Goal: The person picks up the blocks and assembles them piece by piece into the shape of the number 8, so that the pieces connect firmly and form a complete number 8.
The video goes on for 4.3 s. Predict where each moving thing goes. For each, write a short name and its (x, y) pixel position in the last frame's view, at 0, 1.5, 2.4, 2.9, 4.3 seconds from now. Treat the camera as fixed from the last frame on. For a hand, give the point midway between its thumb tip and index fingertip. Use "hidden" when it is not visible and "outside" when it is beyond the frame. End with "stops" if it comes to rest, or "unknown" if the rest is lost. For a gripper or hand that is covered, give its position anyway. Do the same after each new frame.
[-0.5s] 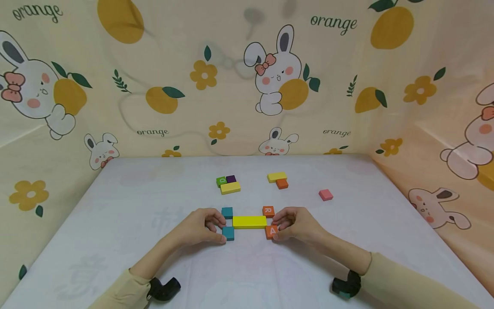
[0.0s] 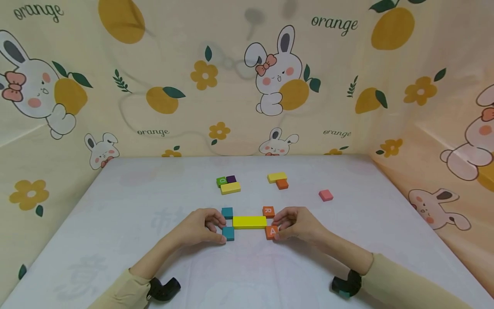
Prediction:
green square block with letter D: (221, 181) (221, 181) (222, 180) (222, 181) (218, 208)
left hand: (231, 231) (220, 182) (224, 181) (224, 182) (221, 209)

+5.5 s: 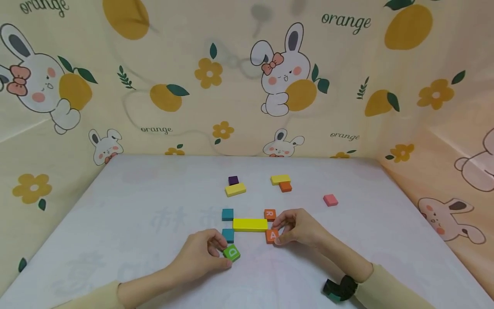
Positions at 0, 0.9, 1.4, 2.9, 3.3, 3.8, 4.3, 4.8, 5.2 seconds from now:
left hand: (234, 254) (236, 252) (229, 228) (231, 234) stops
right hand: (278, 232) (278, 232) (278, 232) (278, 231) (295, 208) (323, 185) (339, 186) (338, 195) (338, 197)

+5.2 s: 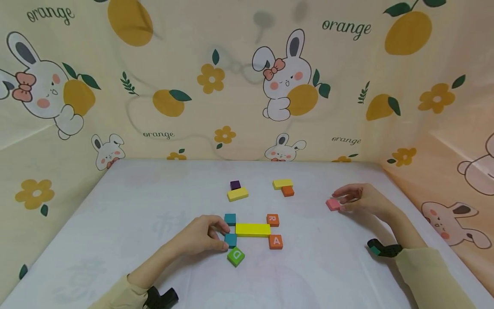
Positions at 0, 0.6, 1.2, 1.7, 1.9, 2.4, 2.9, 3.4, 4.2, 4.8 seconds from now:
pink square block: (333, 203) (333, 204) (332, 202) (315, 199) (303, 214) (293, 242) (281, 259) (277, 258) (273, 256) (272, 256)
right hand: (341, 201) (340, 204) (339, 202) (322, 200) (312, 214) (301, 241) (290, 258) (287, 258) stops

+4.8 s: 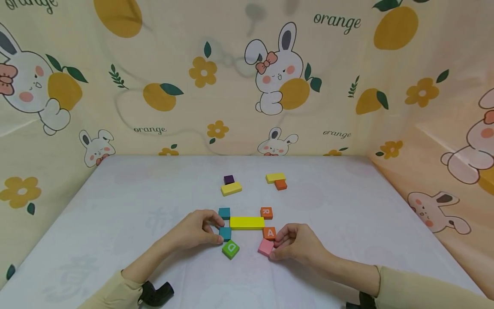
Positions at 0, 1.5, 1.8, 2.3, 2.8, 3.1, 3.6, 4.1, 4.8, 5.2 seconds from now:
right hand: (277, 248) (274, 249) (273, 250) (274, 251) (274, 250) (278, 244) (285, 210) (286, 186) (291, 175) (287, 175)

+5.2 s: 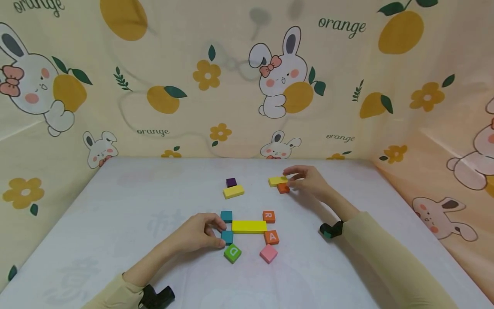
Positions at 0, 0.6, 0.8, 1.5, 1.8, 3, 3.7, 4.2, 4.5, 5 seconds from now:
pale yellow rectangular block: (278, 181) (278, 181) (278, 181) (278, 180) (279, 180) (278, 181) (287, 170) (258, 228) (253, 247) (255, 251)
right hand: (290, 178) (291, 177) (291, 178) (288, 178) (288, 180) (289, 180) (297, 175) (271, 229) (266, 248) (267, 252)

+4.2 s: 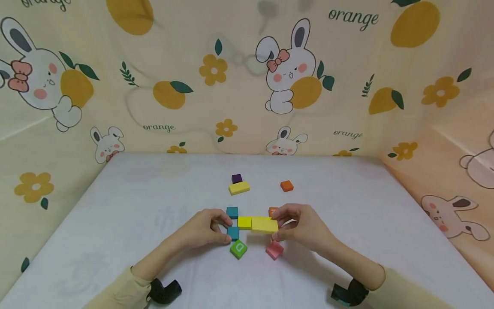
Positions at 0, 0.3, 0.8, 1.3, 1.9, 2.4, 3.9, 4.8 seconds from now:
pale yellow rectangular block: (265, 225) (260, 245) (262, 248) (256, 254) (253, 256) stops
right hand: (277, 226) (272, 245) (273, 249) (268, 253) (265, 257) (267, 257) (279, 251) (274, 251)

